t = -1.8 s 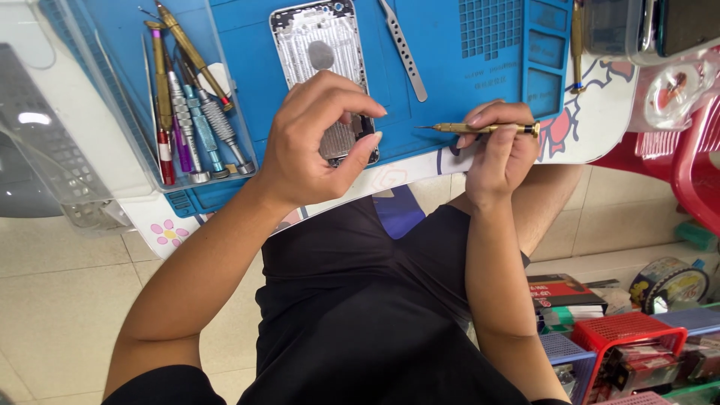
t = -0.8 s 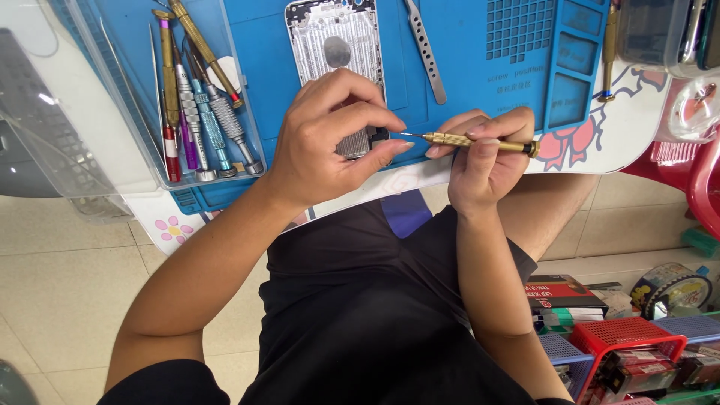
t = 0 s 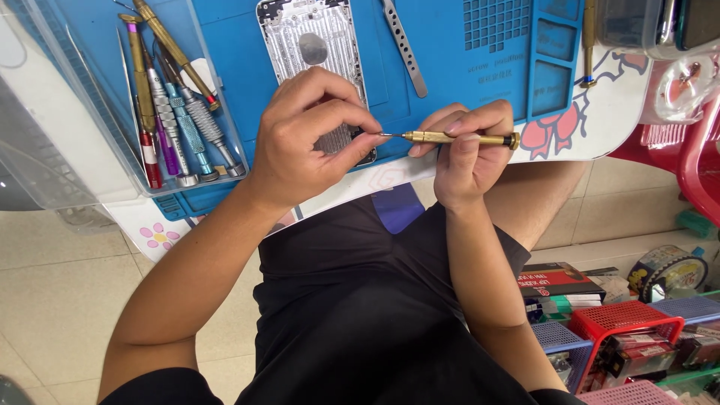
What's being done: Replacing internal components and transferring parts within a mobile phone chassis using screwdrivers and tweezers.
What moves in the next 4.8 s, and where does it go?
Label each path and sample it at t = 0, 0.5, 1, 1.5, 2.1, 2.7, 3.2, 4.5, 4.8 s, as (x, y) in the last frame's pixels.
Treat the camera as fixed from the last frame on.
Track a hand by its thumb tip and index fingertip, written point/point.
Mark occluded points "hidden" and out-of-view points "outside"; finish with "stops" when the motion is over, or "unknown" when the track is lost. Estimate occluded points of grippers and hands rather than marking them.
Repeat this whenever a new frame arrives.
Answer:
gold precision screwdriver: (454, 138) (451, 140) (454, 138) (454, 137) (448, 141) (414, 163) (412, 165) (395, 163) (398, 166)
left hand: (385, 142)/(370, 132) (386, 146)/(368, 135) (386, 149)/(370, 136) (387, 150)/(369, 132) (334, 119)/(357, 98) (327, 122)/(357, 100) (326, 123)/(357, 98) (329, 120)/(358, 97) (335, 125)/(361, 105)
right hand: (465, 137)/(459, 125) (460, 136)/(455, 127) (464, 134)/(457, 127) (465, 132)/(458, 125) (464, 147)/(441, 128) (392, 173)/(396, 151) (384, 172)/(390, 150) (356, 159)/(366, 148) (366, 165)/(372, 137)

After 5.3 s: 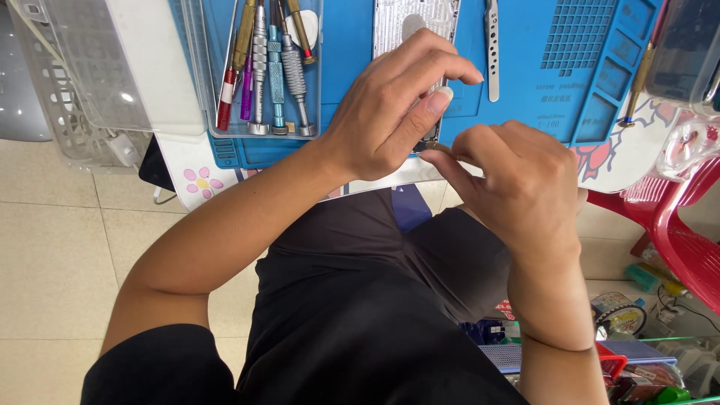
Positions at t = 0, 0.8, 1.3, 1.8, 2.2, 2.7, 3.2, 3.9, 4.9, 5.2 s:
gold precision screwdriver: (446, 151) (437, 149) (431, 150) (430, 150) (444, 154) (445, 150) (442, 153) (432, 159) (477, 223) (478, 239)
left hand: (445, 97)/(463, 88) (447, 100)/(465, 91) (446, 101)/(465, 90) (444, 103)/(464, 90) (446, 101)/(461, 89) (440, 104)/(459, 89) (435, 101)/(455, 89) (437, 100)/(458, 89) (449, 117)/(479, 75) (447, 109)/(475, 89)
right hand: (428, 154)/(468, 158) (432, 157)/(454, 152) (429, 152)/(450, 152) (428, 155)/(450, 151) (430, 153)/(445, 151) (423, 153)/(457, 148) (422, 152)/(443, 143) (424, 163)/(431, 147) (464, 232)/(473, 218) (464, 245)/(476, 234)

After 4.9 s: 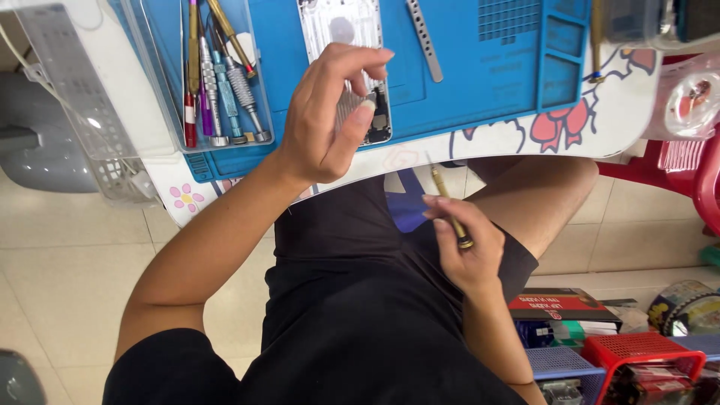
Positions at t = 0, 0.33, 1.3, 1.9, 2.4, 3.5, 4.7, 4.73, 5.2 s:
gold precision screwdriver: (449, 206) (453, 222) (460, 215) (458, 211) (463, 211) (537, 230) (552, 291) (549, 293) (507, 307)
larger silver phone chassis: hidden outside outside outside outside (501, 294) (407, 269) (407, 269) (434, 262)
left hand: (369, 105)/(384, 62) (372, 99)/(387, 76) outside outside (344, 12)/outside (424, 295)/(499, 218) (348, 239)/(451, 222) (347, 239)/(449, 221) (394, 258)/(452, 226)
right hand: (440, 217)/(442, 201) (443, 230)/(448, 216) (440, 231)/(455, 209) (441, 229)/(453, 208) (445, 227)/(457, 203) (552, 273)/(530, 264) (596, 334)/(556, 275) (598, 338)/(557, 281) (545, 350)/(508, 301)

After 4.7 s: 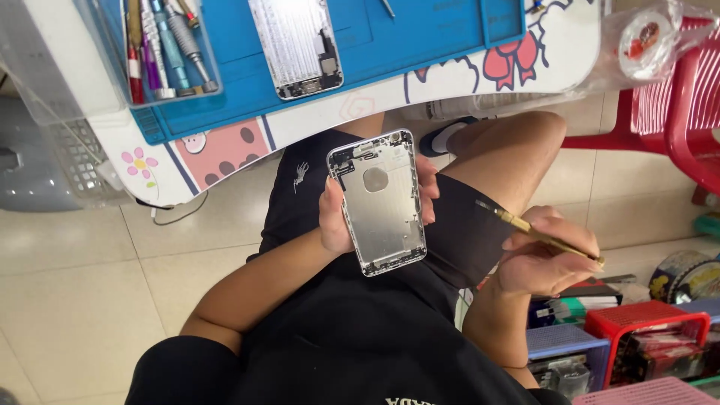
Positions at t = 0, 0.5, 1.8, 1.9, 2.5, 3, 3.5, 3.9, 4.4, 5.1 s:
gold precision screwdriver: (540, 235) (495, 250) (478, 233) (476, 232) (454, 240) (456, 190) (450, 163) (450, 176) (447, 187) (481, 119)
larger silver phone chassis: (379, 204) (397, 198) (390, 200) (388, 201) (380, 201) (378, 168) (381, 146) (377, 166) (372, 179) (387, 120)
left hand: (317, 179)/(426, 165) (363, 192)/(431, 171) (355, 191)/(430, 171) (352, 194)/(428, 175) (334, 181)/(418, 155) (351, 157)/(417, 137) (376, 127)/(421, 121) (365, 136)/(421, 135) (353, 140)/(419, 144) (350, 77)/(439, 85)
right hand: (594, 273)/(548, 223) (536, 288)/(496, 245) (498, 262)/(475, 224) (497, 265)/(474, 224) (456, 276)/(451, 231) (464, 203)/(451, 182) (448, 157)/(448, 148) (434, 173)/(442, 160) (431, 192)/(436, 163) (457, 124)/(477, 83)

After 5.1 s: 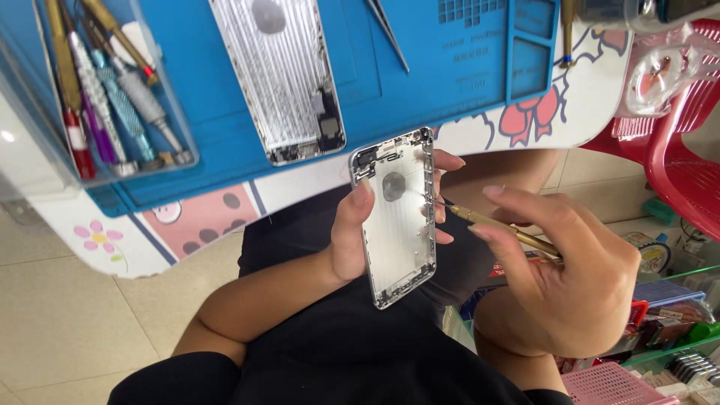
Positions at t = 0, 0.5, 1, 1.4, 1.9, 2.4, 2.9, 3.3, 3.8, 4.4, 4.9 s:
gold precision screwdriver: (504, 231) (510, 178) (510, 207) (502, 251) (479, 263) (483, 253) (522, 123) (462, 73) (451, 76) (461, 78) (456, 86)
larger silver phone chassis: (396, 217) (396, 182) (393, 195) (390, 224) (382, 233) (381, 223) (352, 213) (217, 142) (94, 92) (118, 74) (118, 74)
tiny metal clip: hidden hidden hidden hidden hidden hidden (451, 78) (396, 37) (386, 45) (404, 41) (394, 56)
left hand: (358, 185)/(450, 162) (356, 119)/(452, 128) (355, 146)/(449, 135) (351, 188)/(449, 162) (337, 200)/(441, 172) (333, 183)/(439, 162) (304, 146)/(407, 142) (164, 92)/(201, 96) (5, 33)/outside (349, 101)/(340, 69) (397, 81)/(397, 36)
right hand: (474, 225)/(503, 188) (481, 178)/(505, 142) (474, 209)/(505, 169) (475, 252)/(497, 222) (477, 269)/(482, 256) (478, 257)/(483, 241) (512, 124)/(528, 107) (454, 77)/(468, 52) (443, 76)/(453, 56) (452, 85)/(465, 65) (449, 93)/(463, 74)

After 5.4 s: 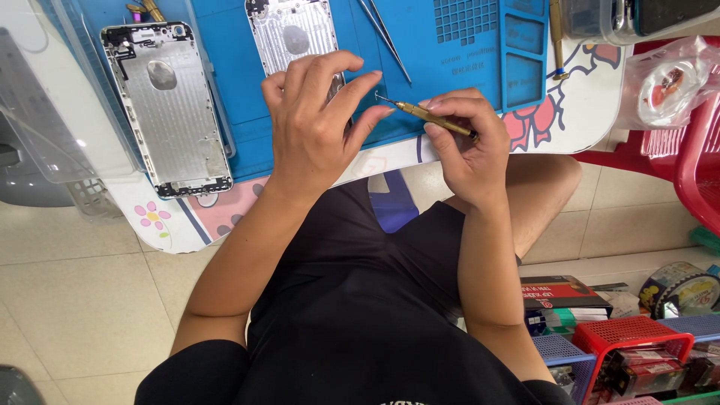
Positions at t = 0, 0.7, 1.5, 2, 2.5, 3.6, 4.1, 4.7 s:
gold precision screwdriver: (433, 119) (436, 120) (450, 115) (448, 113) stops
tiny metal clip: (376, 94) (378, 98) (305, 124) (308, 146) (305, 110) (294, 68) (288, 94) (270, 75)
left hand: (391, 111)/(375, 81) (384, 104)/(376, 86) (301, 136)/(295, 133) (309, 159)/(299, 150) (297, 115)/(293, 114) (267, 88)/(271, 76) (265, 107)/(263, 97) (262, 75)/(255, 70)
right hand: (427, 122)/(437, 108) (430, 123)/(442, 107) (447, 117)/(467, 93) (445, 114)/(463, 93) (444, 115)/(463, 97) (442, 114)/(461, 100) (441, 113)/(458, 108) (438, 112)/(456, 105)

